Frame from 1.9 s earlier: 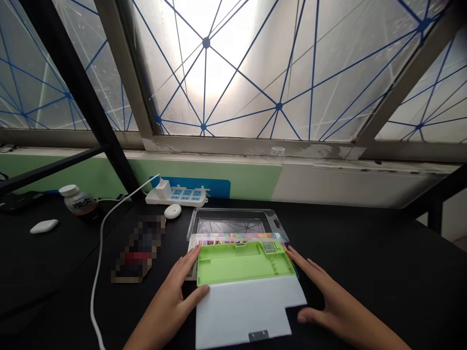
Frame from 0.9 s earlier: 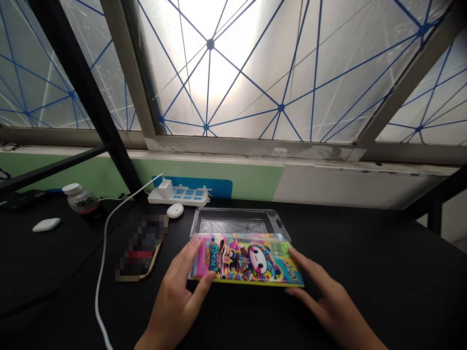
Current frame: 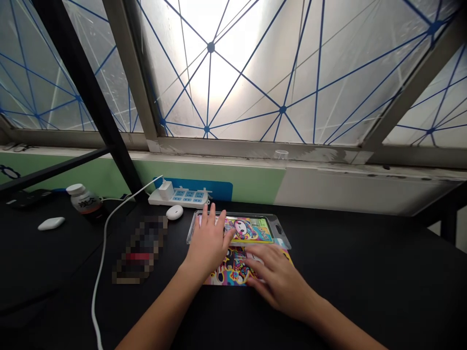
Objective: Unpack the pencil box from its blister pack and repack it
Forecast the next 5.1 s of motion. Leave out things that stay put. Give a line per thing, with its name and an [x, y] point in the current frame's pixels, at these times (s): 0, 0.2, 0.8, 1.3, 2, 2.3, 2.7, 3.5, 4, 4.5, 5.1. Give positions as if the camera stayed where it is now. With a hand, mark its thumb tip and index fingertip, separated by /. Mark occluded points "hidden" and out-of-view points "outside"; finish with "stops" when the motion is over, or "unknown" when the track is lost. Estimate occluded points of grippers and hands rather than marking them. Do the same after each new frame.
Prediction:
green cartoon pencil box: [235, 230] [233, 230] [220, 231] [220, 232] [219, 234] [220, 235] [221, 236] [239, 245] hidden hidden [259, 241]
clear plastic blister shell: [238, 230] [236, 231] [224, 232] [224, 232] [224, 232] [226, 233] [226, 235] [237, 246] [201, 241] [229, 241] [262, 240]
colorful printed backing card: [244, 265] [246, 267] [279, 282] [282, 291] [304, 258] [315, 254] [321, 251] [300, 257] [259, 249] [256, 248] [260, 250]
left hand: [233, 228]/[224, 211] [239, 228]/[229, 211] [224, 230]/[218, 213] unknown
right hand: [252, 277]/[241, 259] [243, 315]/[231, 264] [284, 256]/[289, 256] [278, 246]/[291, 253] [278, 229]/[287, 241] [288, 227]/[299, 240] [294, 223]/[299, 232] [283, 240]/[284, 236] [239, 237]/[242, 224] [273, 237]/[276, 232] [293, 257]/[297, 260]

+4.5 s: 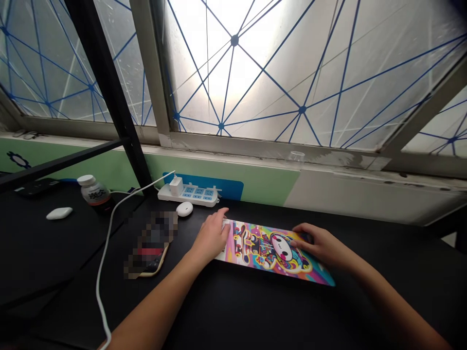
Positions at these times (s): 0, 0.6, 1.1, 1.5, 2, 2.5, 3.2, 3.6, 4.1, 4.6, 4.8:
green cartoon pencil box: hidden [277, 244] [266, 243] [265, 239] hidden hidden [243, 237] [238, 235] [247, 233] stops
clear plastic blister shell: [259, 243] [309, 246] [287, 245] [275, 243] hidden hidden [256, 240] [251, 238] [259, 237] [261, 233] [261, 233]
colorful printed backing card: [270, 250] [327, 259] [295, 264] [278, 226] [267, 249] [271, 246] [325, 252] [389, 282] [275, 285] [270, 278] [270, 278]
left hand: [230, 224]/[230, 210] [252, 242]/[238, 241] [246, 255]/[244, 224] [253, 257]/[253, 215] [258, 264]/[257, 247] [256, 256]/[242, 220] [258, 248]/[249, 222] [244, 239]/[238, 217] [251, 238]/[245, 219] [241, 230]/[239, 216] [241, 236]/[237, 219]
right hand: [288, 240]/[290, 235] [312, 263]/[317, 265] [291, 259]/[286, 242] [290, 250]/[292, 221] [287, 262]/[279, 243] [269, 282]/[260, 240] [263, 266]/[251, 236] [332, 267]/[310, 246] [214, 311]/[209, 276] [267, 234]/[264, 230] [269, 237]/[266, 223]

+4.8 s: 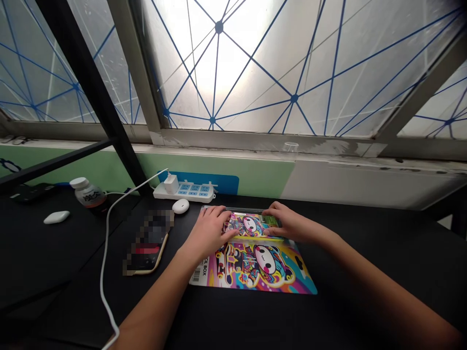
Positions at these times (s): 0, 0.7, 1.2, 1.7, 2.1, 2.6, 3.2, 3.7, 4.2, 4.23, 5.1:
green cartoon pencil box: [244, 227] [252, 229] [253, 274] [262, 279] [262, 268] [250, 266] [250, 264] [254, 267] [252, 263] [254, 263] [246, 224]
left hand: [236, 229]/[232, 214] [227, 232]/[231, 217] [216, 289]/[216, 248] [220, 292]/[207, 238] [221, 277]/[217, 254] [217, 267]/[211, 245] [217, 278]/[206, 236] [215, 279]/[206, 241] unknown
right hand: [264, 229]/[262, 216] [286, 237]/[279, 224] [289, 312]/[279, 270] [300, 244]/[295, 245] [307, 278]/[299, 253] [274, 264]/[273, 249] [248, 256]/[255, 247] [309, 306]/[299, 265] [303, 284]/[297, 255] [302, 285]/[296, 255] [277, 243]/[269, 226]

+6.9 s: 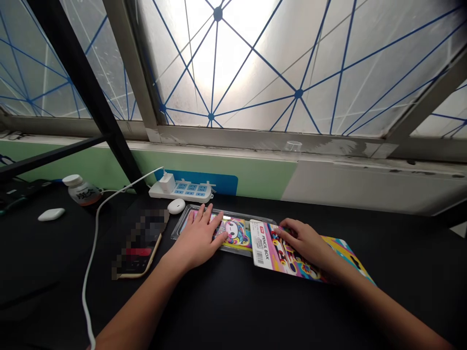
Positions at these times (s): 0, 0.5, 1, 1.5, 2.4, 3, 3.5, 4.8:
green cartoon pencil box: [223, 231] [226, 234] [226, 234] [256, 252] [232, 245] [235, 241] [233, 242] hidden
clear plastic blister shell: [225, 232] [228, 235] [227, 235] [257, 253] [234, 246] [236, 243] [235, 243] hidden
colorful printed backing card: [306, 253] [324, 254] [332, 257] [323, 268] [299, 249] [341, 267] [345, 267] [270, 246]
left hand: [227, 232]/[223, 213] [227, 234]/[224, 214] [228, 234]/[225, 215] [234, 222]/[238, 212] [236, 234]/[232, 215] [233, 239]/[230, 216] [231, 239]/[233, 218] [241, 227]/[239, 211]
right hand: [277, 228]/[279, 232] [296, 231]/[297, 236] [299, 229]/[301, 231] [292, 238]/[293, 239] [268, 235]/[271, 224] [314, 246]/[318, 246] [304, 238]/[317, 247] [235, 225]/[241, 222]

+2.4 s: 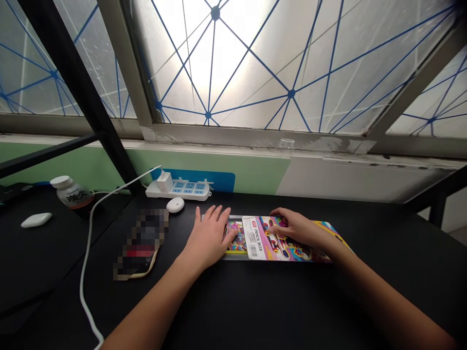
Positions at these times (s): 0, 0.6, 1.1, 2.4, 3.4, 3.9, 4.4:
green cartoon pencil box: [235, 239] [236, 235] [235, 236] hidden [247, 225] [255, 232] [258, 228]
clear plastic blister shell: [236, 240] [240, 236] [240, 237] hidden [249, 226] [258, 232] [262, 229]
colorful printed backing card: [295, 239] [332, 252] [336, 252] [271, 239] [256, 230] [255, 248] [259, 210]
left hand: [238, 228]/[232, 211] [235, 233]/[230, 212] [233, 234]/[233, 214] [243, 221]/[240, 206] [234, 220]/[230, 217] [242, 239]/[237, 214] [237, 240]/[237, 208]
right hand: [267, 227]/[269, 217] [309, 235]/[312, 235] [299, 228]/[311, 236] [235, 220]/[241, 217] [254, 225]/[258, 219] [263, 257]/[264, 247] [280, 244]/[280, 210]

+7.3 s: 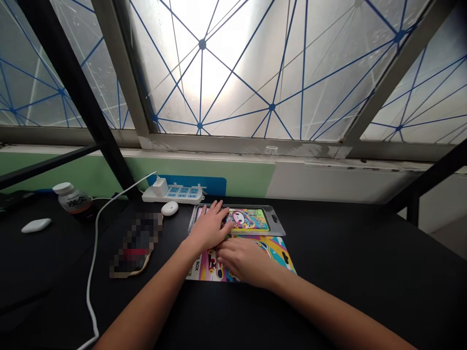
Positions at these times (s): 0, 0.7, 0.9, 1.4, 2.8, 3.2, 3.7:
green cartoon pencil box: [233, 220] [233, 218] [232, 214] [241, 264] [245, 263] [241, 260] [246, 261]
colorful printed backing card: [241, 259] [236, 250] stops
left hand: [233, 223]/[229, 210] [222, 221]/[217, 202] [212, 222]/[211, 208] [205, 287]/[206, 244] [210, 280]/[202, 233] [207, 279]/[206, 242] [194, 277]/[202, 241]
right hand: [219, 258]/[217, 255] [251, 225]/[252, 212] [261, 223]/[258, 218] [275, 294]/[268, 265] [237, 252]/[239, 248] [244, 273]/[241, 262] [288, 277]/[285, 240]

